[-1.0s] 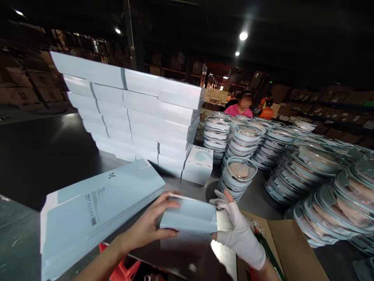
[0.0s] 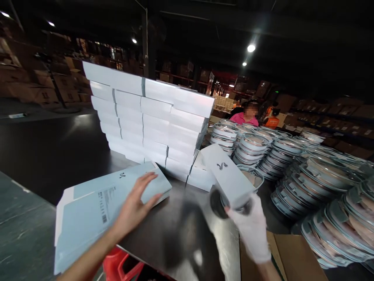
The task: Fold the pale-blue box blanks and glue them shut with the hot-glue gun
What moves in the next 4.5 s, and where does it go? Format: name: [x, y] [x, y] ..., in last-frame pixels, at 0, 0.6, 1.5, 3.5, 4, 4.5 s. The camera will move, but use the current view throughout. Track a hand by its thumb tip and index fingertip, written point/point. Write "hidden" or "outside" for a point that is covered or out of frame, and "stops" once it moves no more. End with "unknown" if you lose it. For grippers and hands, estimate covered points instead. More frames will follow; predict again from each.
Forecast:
green hot-glue gun: [272, 254] [272, 254] [272, 254] hidden hidden [273, 274]
pale-blue carton: [227, 176] [209, 158] stops
pale-blue carton: [108, 207] [105, 198] [186, 224] [218, 226] [213, 228] [208, 266]
left hand: [160, 192]/[157, 176] [124, 163]/[112, 162] [184, 215]/[192, 191] [212, 230]/[216, 210] [202, 226]/[206, 206] [189, 269]/[197, 240]
right hand: [226, 201]/[235, 188] [214, 191]/[215, 180] [240, 220]/[253, 198] unknown

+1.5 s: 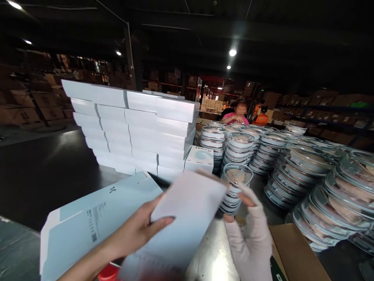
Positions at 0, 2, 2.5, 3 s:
green hot-glue gun: [277, 270] hidden hidden [266, 264]
pale-blue carton: [175, 226] [206, 223] [202, 226] [200, 264]
left hand: [173, 218]/[181, 194] [201, 228]/[204, 209] [192, 226]/[194, 206] [180, 269]/[189, 241]

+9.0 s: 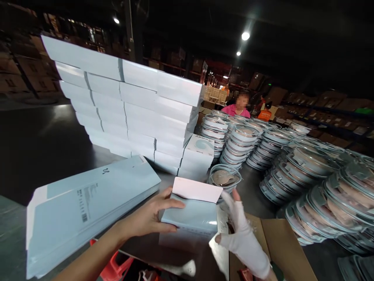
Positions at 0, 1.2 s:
pale-blue carton: [190, 217] [231, 160]
left hand: [177, 230]/[185, 209] [150, 183]/[149, 168]
right hand: [221, 233]/[236, 192] [221, 188]/[239, 174]

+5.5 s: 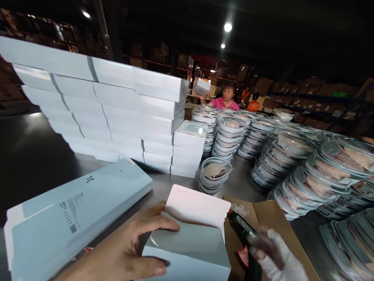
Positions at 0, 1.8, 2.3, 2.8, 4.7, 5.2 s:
green hot-glue gun: [245, 237] hidden hidden hidden hidden [241, 222]
pale-blue carton: [190, 242] [172, 210] [191, 224] [190, 233] [187, 209] [184, 217]
round lidded plate: [216, 169] [216, 170] [221, 176] [215, 204] hidden hidden
left hand: [166, 266]/[178, 233] [155, 200]/[167, 200] [177, 226]/[184, 217] [176, 236]/[177, 195] [183, 219]/[187, 198] [175, 220]/[180, 199]
right hand: [250, 234]/[245, 220] [200, 179]/[203, 175] [236, 166]/[233, 167] [234, 187]/[227, 179] unknown

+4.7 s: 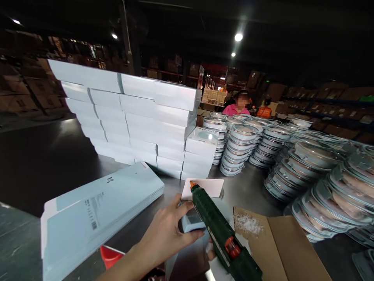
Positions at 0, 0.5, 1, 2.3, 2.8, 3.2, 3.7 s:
green hot-glue gun: hidden [256, 238] hidden hidden [269, 254] stops
pale-blue carton: [199, 219] [196, 226] [189, 226] hidden [202, 131] stops
pale-blue carton: [99, 207] [99, 207] [99, 207] [99, 207] [103, 205] [132, 214] [179, 240]
left hand: [194, 228]/[198, 207] [187, 228]/[191, 207] [173, 247]/[184, 218] [160, 206]/[163, 182] [121, 175]/[106, 180] [123, 192]/[111, 192] [168, 259]/[180, 205]

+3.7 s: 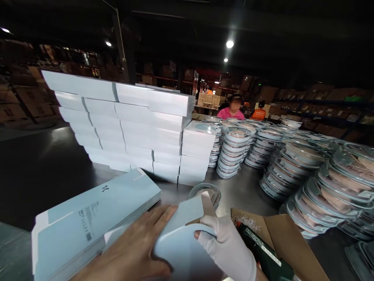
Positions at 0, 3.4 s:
pale-blue carton: [175, 242] [193, 259]
left hand: [165, 263]/[176, 208] [174, 275]/[179, 240]
right hand: [195, 230]/[185, 235] [229, 253]/[238, 215]

